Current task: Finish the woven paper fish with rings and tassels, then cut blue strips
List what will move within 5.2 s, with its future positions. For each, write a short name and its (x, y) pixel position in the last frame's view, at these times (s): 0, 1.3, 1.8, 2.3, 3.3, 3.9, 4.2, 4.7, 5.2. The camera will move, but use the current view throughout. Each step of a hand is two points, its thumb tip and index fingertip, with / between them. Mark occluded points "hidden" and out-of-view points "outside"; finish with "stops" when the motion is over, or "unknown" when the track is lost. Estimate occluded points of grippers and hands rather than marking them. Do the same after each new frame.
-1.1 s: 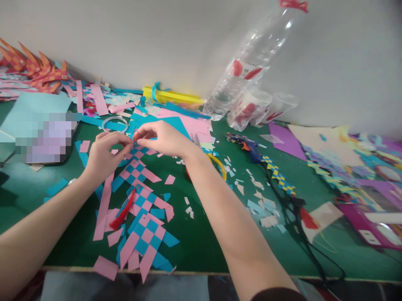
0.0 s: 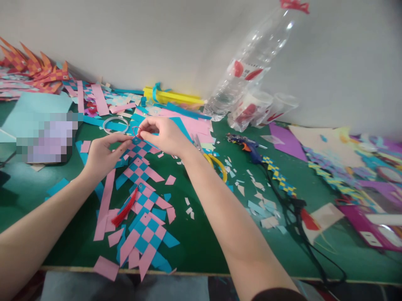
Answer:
pink and blue woven paper fish: (143, 192) (143, 192) (143, 192) (143, 192) (148, 171) (148, 174) (148, 175) (146, 173) (147, 170)
red tassel: (126, 209) (126, 209) (126, 209) (126, 209) (126, 209) (126, 209) (129, 182) (129, 179) (133, 175)
small red string loop: (139, 132) (136, 129) (136, 131) (136, 131) (156, 127) stops
left hand: (131, 143)/(133, 140) (129, 143)/(131, 137) (129, 143)/(131, 141) (130, 143)/(132, 139) (123, 139)/(130, 134) (141, 161)/(139, 160) (144, 174)/(129, 173) (144, 170)/(128, 176) (142, 165)/(130, 173)
right hand: (142, 135)/(139, 136) (136, 141)/(137, 144) (137, 144)/(136, 145) (137, 142)/(137, 144) (162, 124)/(158, 120) (154, 145)/(148, 146) (152, 178)/(148, 175) (150, 188)/(146, 183) (149, 188)/(147, 180)

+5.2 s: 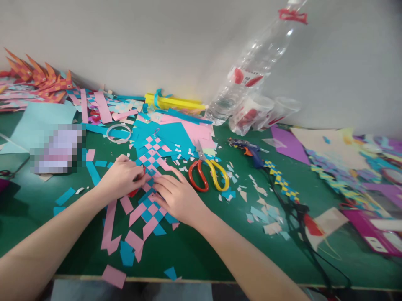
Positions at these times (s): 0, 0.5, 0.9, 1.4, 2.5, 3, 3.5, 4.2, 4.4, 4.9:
thin white tape roll: (119, 134) (119, 134) (119, 133) (118, 132) (150, 169) (157, 169) (146, 157) stops
left hand: (146, 173)/(135, 181) (137, 162)/(131, 169) (120, 150)/(119, 142) (120, 149)/(125, 146) (149, 177)/(154, 170) (149, 177)/(152, 179) (148, 172)/(150, 170) stops
right hand: (154, 196)/(151, 188) (154, 196)/(151, 187) (155, 195)/(151, 188) (157, 194)/(153, 188) (160, 189)/(155, 168) (169, 183)/(171, 158) (160, 201)/(162, 169) (165, 191)/(163, 166) (161, 197)/(160, 171) (161, 194)/(160, 168)

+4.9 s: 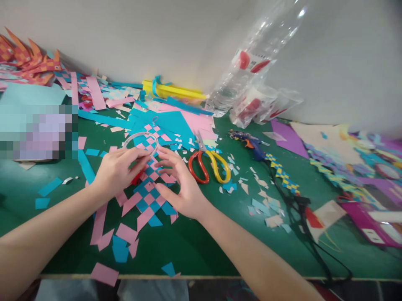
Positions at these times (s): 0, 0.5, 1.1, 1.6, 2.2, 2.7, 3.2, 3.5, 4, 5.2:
red tassel: (137, 177) (137, 177) (137, 177) (137, 177) (137, 177) (137, 177) (139, 174) (140, 171) (148, 183) hidden
thin white tape roll: (141, 146) (141, 147) (150, 156) (151, 160) (151, 161) (113, 121) (114, 125) stops
small white piece of tape: hidden hidden hidden hidden hidden (156, 182) (162, 158) (162, 158) (175, 150) hidden
left hand: (146, 158)/(149, 157) (150, 161)/(150, 160) (156, 175)/(159, 175) (156, 174)/(158, 176) (157, 175)/(159, 177) (120, 136)/(118, 117) (145, 161)/(142, 154) (148, 168)/(136, 171) (158, 180)/(152, 185) (149, 167)/(155, 168)
right hand: (158, 183)/(157, 155) (158, 187)/(153, 172) (164, 174)/(163, 174) (167, 173)/(162, 177) (163, 174)/(162, 180) (161, 185)/(155, 188) (162, 178)/(158, 163) (160, 179)/(158, 161) (163, 170)/(173, 149) (155, 234)/(140, 189)

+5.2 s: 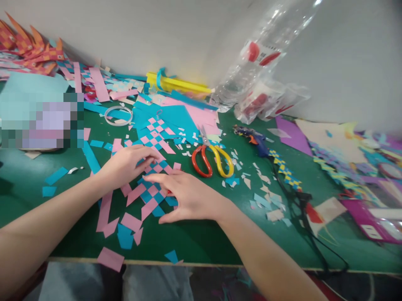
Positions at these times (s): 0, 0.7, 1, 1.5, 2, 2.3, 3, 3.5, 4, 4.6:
pink and blue woven paper fish: (154, 166) (154, 166) (154, 167) (153, 165) (155, 156) (157, 155) stops
red tassel: hidden hidden hidden (179, 179) (183, 168) (186, 174) (190, 166) (193, 157) (187, 169) (202, 135)
small white piece of tape: hidden hidden hidden hidden hidden (178, 143) (206, 130) (213, 128) (179, 152) (189, 127)
left hand: (153, 158)/(159, 160) (154, 161)/(157, 162) (153, 161)/(157, 163) (155, 155)/(160, 155) (159, 170)/(157, 170) (159, 164)/(152, 168) (155, 155)/(147, 162) (156, 155)/(148, 161) (157, 159)/(150, 161) (158, 160)/(151, 163)
right hand: (159, 223)/(144, 180) (161, 207)/(146, 182) (161, 203)/(147, 183) (162, 194)/(153, 176) (166, 172)/(165, 155) (180, 154)/(177, 141) (189, 149)/(205, 126) (201, 151)/(215, 128) (173, 173)/(180, 155) (192, 129)/(192, 130)

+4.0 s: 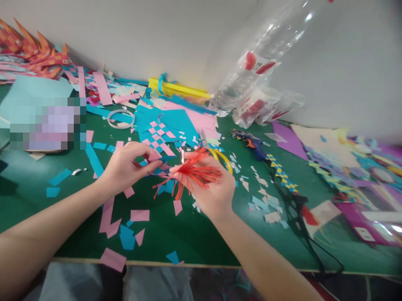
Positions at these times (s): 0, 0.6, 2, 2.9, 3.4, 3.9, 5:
red tassel: (192, 171) (206, 139) (171, 140) (169, 143) (148, 138) (149, 139) (155, 143)
small white piece of tape: (182, 155) (192, 131) (157, 121) (152, 123) (176, 139) (156, 161) hidden
left hand: (160, 161)/(154, 163) (161, 162)/(154, 165) (160, 157)/(156, 166) (161, 159)/(155, 166) (154, 147)/(149, 158) (155, 148)/(150, 162) (160, 156)/(154, 168)
right hand: (176, 175)/(183, 158) (195, 133)/(193, 133) (157, 145)/(153, 128) (158, 145)/(152, 127) (178, 139)/(178, 137) (163, 163)/(156, 166) (160, 159)/(166, 163)

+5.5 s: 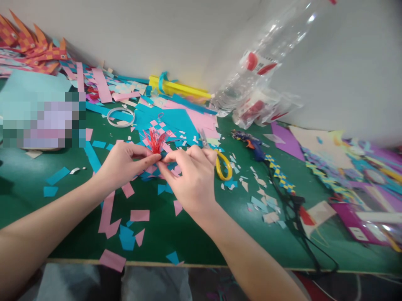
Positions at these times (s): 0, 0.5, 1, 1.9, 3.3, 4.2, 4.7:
red tassel: (156, 143) (155, 142) (154, 143) (154, 144) (166, 153) (170, 153) (170, 154)
left hand: (162, 158)/(156, 169) (161, 158)/(156, 168) (161, 158)/(155, 168) (160, 156)/(155, 168) (160, 168)/(154, 172) stops
right hand: (162, 157)/(167, 165) (163, 158)/(166, 166) (163, 159)/(164, 166) (161, 157)/(161, 166) (166, 168)/(164, 166) stops

